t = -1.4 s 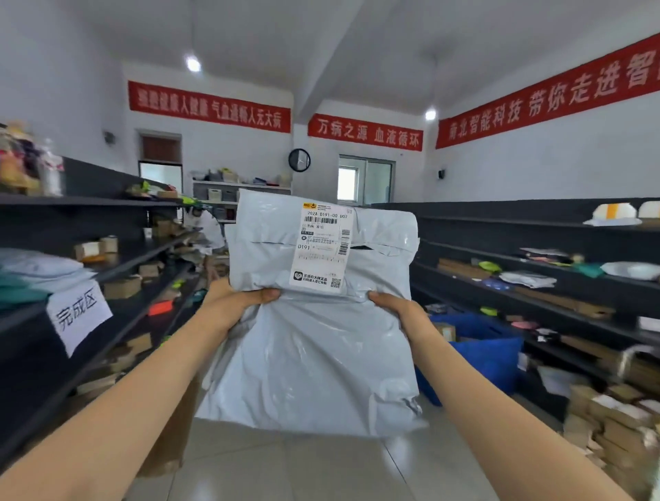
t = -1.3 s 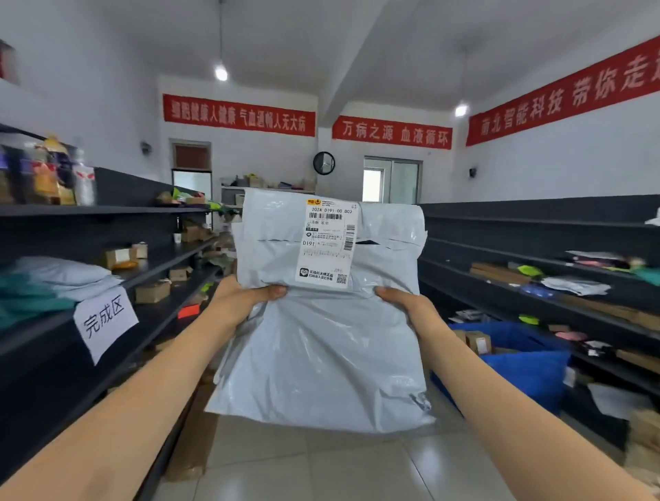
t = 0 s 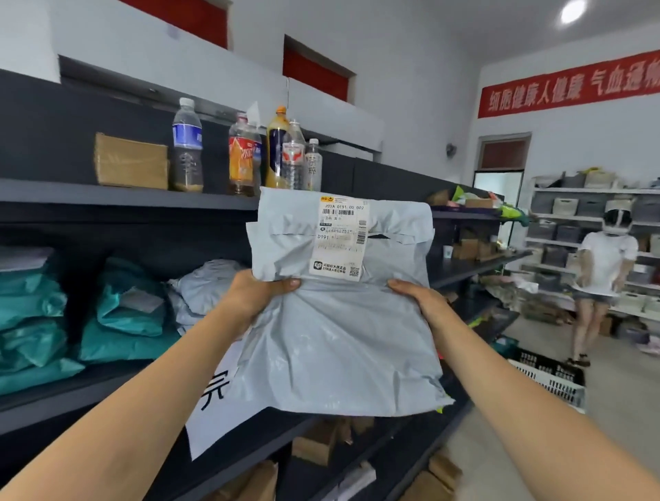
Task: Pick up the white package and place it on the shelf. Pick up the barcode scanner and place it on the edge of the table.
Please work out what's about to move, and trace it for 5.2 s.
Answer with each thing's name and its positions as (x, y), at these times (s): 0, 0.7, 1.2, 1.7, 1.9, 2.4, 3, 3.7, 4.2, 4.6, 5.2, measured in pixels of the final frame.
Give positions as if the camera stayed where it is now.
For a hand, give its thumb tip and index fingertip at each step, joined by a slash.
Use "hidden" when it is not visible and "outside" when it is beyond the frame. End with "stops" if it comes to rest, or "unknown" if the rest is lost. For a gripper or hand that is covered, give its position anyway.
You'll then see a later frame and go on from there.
white plastic mailer package: (338, 308) (320, 270) (298, 284) (296, 287) (296, 287) hidden hidden hidden hidden hidden hidden
left hand: (299, 284)/(291, 278) (309, 253)/(293, 260) (276, 275)/(265, 278) (247, 264)/(246, 262) (205, 275)/(208, 273) unknown
right hand: (383, 288)/(385, 285) (344, 247)/(342, 255) (324, 263)/(321, 270) (320, 255)/(317, 243) (290, 256)/(290, 251) outside unknown

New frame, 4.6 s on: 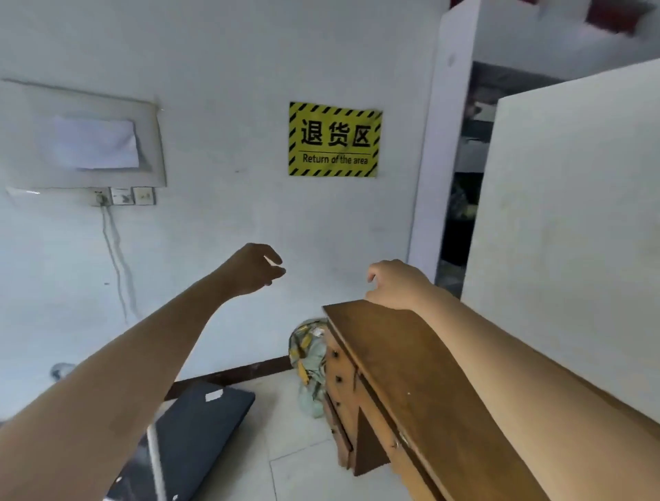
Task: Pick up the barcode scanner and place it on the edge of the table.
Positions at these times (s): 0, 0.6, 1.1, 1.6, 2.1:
left hand: (283, 273)/(279, 271) (513, 330)/(513, 331) (589, 436)/(581, 441) outside outside
right hand: (367, 293)/(366, 279) (626, 402)/(646, 406) outside outside outside

